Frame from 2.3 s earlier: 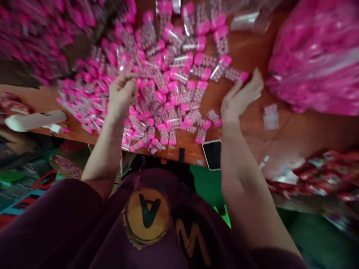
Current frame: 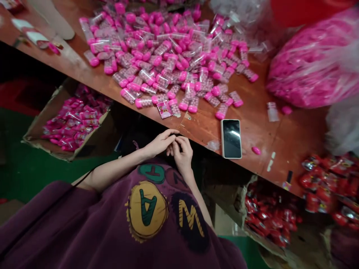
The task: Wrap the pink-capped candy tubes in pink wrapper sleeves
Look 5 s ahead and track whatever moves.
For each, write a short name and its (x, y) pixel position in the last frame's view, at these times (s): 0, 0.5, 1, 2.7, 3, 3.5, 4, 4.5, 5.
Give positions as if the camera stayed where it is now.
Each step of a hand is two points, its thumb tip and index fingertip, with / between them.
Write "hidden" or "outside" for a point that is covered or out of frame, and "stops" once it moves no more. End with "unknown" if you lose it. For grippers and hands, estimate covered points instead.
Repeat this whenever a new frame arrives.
uncapped clear candy tube: (273, 112) (273, 112) (273, 112) (255, 106) (206, 118) stops
uncapped clear candy tube: hidden hidden hidden hidden (200, 60) (216, 63) (215, 72) (216, 82) (216, 85)
left hand: (177, 136)/(180, 134) (37, 88)/(47, 81) outside (199, 71)/(199, 71) (201, 64)/(200, 65) (221, 55)/(217, 60) (213, 79)/(224, 67) (213, 94)/(224, 79) (215, 92)/(220, 85)
right hand: (174, 142)/(171, 140) (174, 151)/(175, 149) (171, 144)/(170, 145) (253, 112)/(256, 111) (206, 122)/(207, 118) (215, 127)/(220, 122) (213, 122)/(213, 124) (209, 122)/(210, 124) (205, 124)/(207, 126)

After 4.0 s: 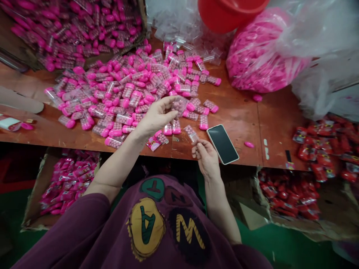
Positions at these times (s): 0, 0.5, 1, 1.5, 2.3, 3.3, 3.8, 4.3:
uncapped clear candy tube: (178, 106) (183, 113) (185, 115) (188, 120) hidden (196, 149) (191, 147) hidden
left hand: (179, 113)/(184, 99) (185, 125)/(189, 107) (186, 122)/(188, 113) (190, 126)/(191, 122) (195, 137)/(194, 139) (196, 139)/(200, 150) (189, 133)/(196, 147) (197, 138)/(198, 155)
right hand: (197, 143)/(198, 142) (194, 143)/(195, 143) (191, 145)/(194, 145) (204, 130)/(204, 127) (197, 141)/(192, 136) (179, 171)/(177, 165) (177, 177)/(174, 169) (177, 178)/(174, 171)

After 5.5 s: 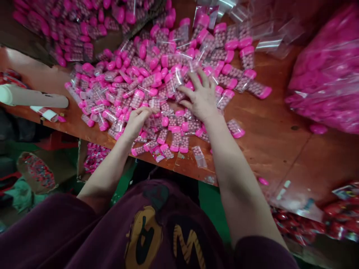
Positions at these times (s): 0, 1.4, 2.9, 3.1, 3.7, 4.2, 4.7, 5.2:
left hand: (150, 113)/(156, 116) (150, 77)/(145, 85) (118, 70)/(118, 69) (118, 70)/(118, 69) (126, 74)/(128, 73) (123, 81)/(127, 81) (103, 73)/(103, 74) (121, 86)/(124, 81)
right hand: (177, 102)/(177, 88) (181, 79)/(184, 72) (170, 83)/(177, 75) (179, 60)/(187, 54) (187, 67)/(192, 71) (132, 67)/(134, 63) (153, 38)/(159, 29) (133, 47)/(144, 53)

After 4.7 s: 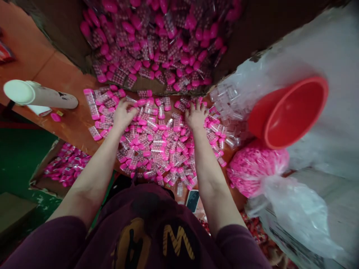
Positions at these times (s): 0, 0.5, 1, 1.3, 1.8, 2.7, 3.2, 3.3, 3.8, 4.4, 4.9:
left hand: (139, 109)/(136, 106) (150, 127)/(153, 122) (100, 108)/(100, 105) (110, 113)/(112, 111) (88, 122)/(90, 119) (96, 108)/(100, 106) (122, 104)/(122, 98) (125, 108)/(125, 104) (152, 84)/(153, 75) (144, 89)/(143, 81) (135, 86)/(135, 88)
right hand: (187, 110)/(191, 103) (174, 110)/(176, 111) (134, 112)/(133, 105) (151, 115)/(152, 111) (117, 143)/(113, 131) (153, 144)/(153, 136) (156, 156)/(154, 149) (158, 157)/(156, 150) (163, 166)/(160, 161) (157, 155)/(153, 150) (152, 150)/(147, 147)

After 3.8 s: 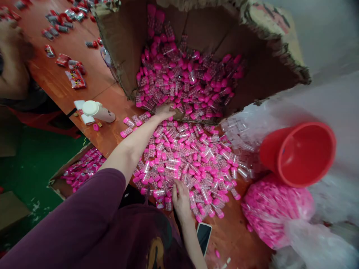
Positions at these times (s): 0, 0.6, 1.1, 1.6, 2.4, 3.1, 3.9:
left hand: (174, 113)/(175, 107) (166, 115)/(166, 110) (160, 113)/(160, 114) (165, 127)/(170, 123) (155, 119)/(157, 117) (169, 118)/(168, 106) (171, 112)/(172, 102)
right hand: (174, 185)/(172, 179) (170, 172)/(167, 168) (167, 167)/(162, 163) (172, 129)/(172, 126) (175, 122)/(176, 124) (174, 125)/(174, 124) (179, 119)/(177, 118)

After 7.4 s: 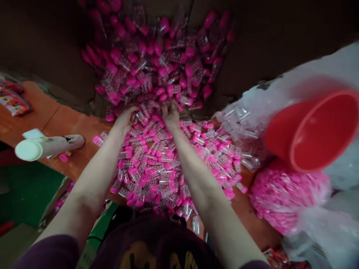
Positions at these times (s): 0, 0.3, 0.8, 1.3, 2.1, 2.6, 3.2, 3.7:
left hand: (140, 106)/(138, 105) (136, 111)/(133, 109) (134, 116)/(134, 114) unknown
right hand: (162, 102)/(166, 96) (152, 110)/(159, 99) (150, 123)/(149, 119) (176, 108)/(179, 97) (185, 110)/(183, 108) (171, 108)/(170, 104) (163, 108)/(161, 109) (160, 106)/(160, 106)

